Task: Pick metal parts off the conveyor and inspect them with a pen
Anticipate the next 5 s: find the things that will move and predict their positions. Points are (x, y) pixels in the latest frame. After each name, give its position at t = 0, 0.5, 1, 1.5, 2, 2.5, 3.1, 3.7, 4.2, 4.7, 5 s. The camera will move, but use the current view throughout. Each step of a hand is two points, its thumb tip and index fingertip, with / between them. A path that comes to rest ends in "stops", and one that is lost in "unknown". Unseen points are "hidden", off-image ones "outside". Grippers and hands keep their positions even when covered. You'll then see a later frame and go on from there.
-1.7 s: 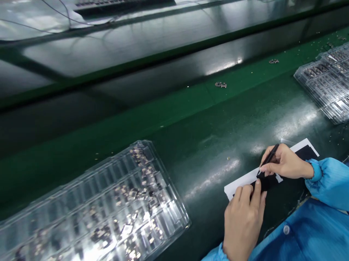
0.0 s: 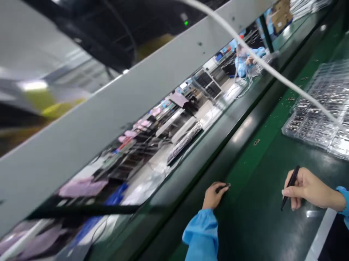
black pen-like tweezers: (290, 186) (292, 185) (285, 217) (284, 220) (284, 217) (284, 219) (284, 210) (288, 211) (282, 204) (301, 237) (302, 236)
small metal part: (227, 186) (238, 220) (272, 252) (272, 254) (274, 251) (274, 250) (272, 251) (220, 223) (198, 256) stops
left hand: (230, 186)/(228, 185) (237, 216)/(243, 216) (282, 245)/(281, 240) (284, 249)/(281, 236) (286, 248)/(283, 235) (286, 247)/(283, 237) (282, 247)/(280, 241) (224, 211)/(226, 210) outside outside outside
right hand: (281, 195)/(288, 193) (283, 193)/(288, 192) (274, 230)/(281, 221) (275, 234)/(282, 224) (274, 234)/(282, 225) (273, 235)/(282, 227) (274, 224)/(278, 217) (280, 225)/(283, 217) (277, 221)/(279, 214) outside/(301, 244) (298, 260)/(302, 244)

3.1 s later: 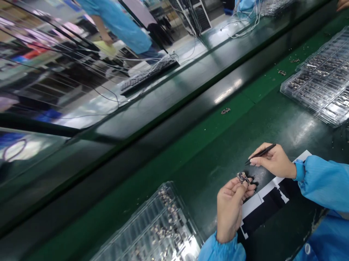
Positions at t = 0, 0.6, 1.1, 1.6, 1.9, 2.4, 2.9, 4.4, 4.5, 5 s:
black pen-like tweezers: (261, 153) (262, 156) (259, 149) (269, 174) (270, 174) (270, 173) (269, 174) (268, 155) (270, 154) (270, 158)
small metal part: (244, 178) (186, 156) (154, 172) stops
small metal part: (226, 111) (226, 111) (226, 111) (226, 111) (226, 111) (226, 111) (226, 111) (184, 131) (191, 136) (247, 181)
left hand: (249, 180)/(246, 177) (192, 150)/(194, 150) (211, 196)/(211, 187) (272, 216)/(268, 199) (270, 213)/(267, 197) (270, 214)/(267, 196) (270, 213)/(267, 196) (183, 138)/(184, 139) (178, 133)/(179, 136) (251, 183)/(249, 183)
right hand: (249, 161)/(252, 159) (252, 165)/(255, 161) (251, 160)/(253, 157) (260, 188)/(266, 179) (261, 189)/(267, 180) (262, 190)/(267, 181) (262, 192)/(267, 181) (259, 161)/(264, 161) (260, 157)/(265, 159) (261, 163)/(265, 162)

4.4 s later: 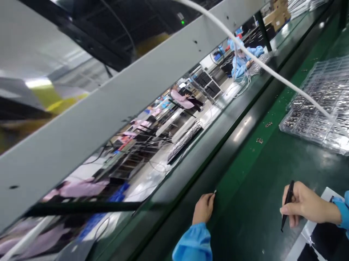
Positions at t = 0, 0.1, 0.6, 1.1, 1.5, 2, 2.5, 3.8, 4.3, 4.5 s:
black pen-like tweezers: (287, 204) (288, 202) (289, 208) (285, 212) (285, 214) (285, 213) (286, 213) (294, 188) (293, 223) (293, 225)
small metal part: (214, 192) (218, 197) (263, 254) (265, 252) (266, 252) (269, 248) (272, 244) hidden outside outside
left hand: (215, 195)/(216, 195) (211, 192)/(211, 194) (280, 241)/(280, 240) (283, 238)/(284, 235) (286, 241)/(285, 238) (287, 241)/(285, 238) (287, 239)/(286, 235) unknown
right hand: (279, 214)/(285, 212) (278, 210)/(286, 209) (281, 218)/(287, 212) (276, 223)/(283, 217) (276, 225)/(284, 218) (275, 226)/(284, 220) (275, 226)/(284, 220) (281, 193)/(279, 187) (290, 249)/(294, 232) (291, 251)/(295, 234)

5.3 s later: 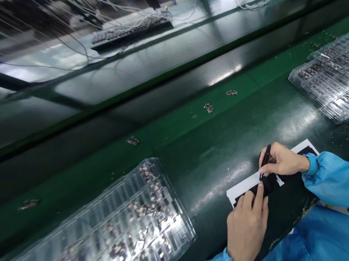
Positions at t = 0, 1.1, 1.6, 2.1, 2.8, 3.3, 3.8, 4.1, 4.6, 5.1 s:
black pen-like tweezers: (265, 160) (273, 142) (276, 138) (265, 145) (263, 144) (263, 145) (271, 138) (263, 140) (270, 137) (267, 159)
small metal part: (208, 108) (192, 112) (176, 120) (255, 161) (256, 162) (257, 164) (244, 160) (141, 131) (143, 136) (143, 136)
left hand: (263, 200)/(261, 185) (198, 114)/(192, 119) (180, 126)/(181, 133) (253, 167)/(250, 163) (254, 168)/(254, 166) (252, 165)/(253, 167) (238, 160)/(239, 163) (154, 128)/(156, 130) (225, 186)/(229, 184) (262, 198)/(261, 183)
right hand: (257, 177)/(261, 168) (264, 151)/(267, 149) (266, 144)/(269, 144) (254, 150)/(259, 150) (250, 150)/(257, 150) (250, 152)/(257, 151) (260, 141)/(262, 142) (254, 144)/(255, 148) (257, 141)/(261, 142) (257, 174)/(262, 168)

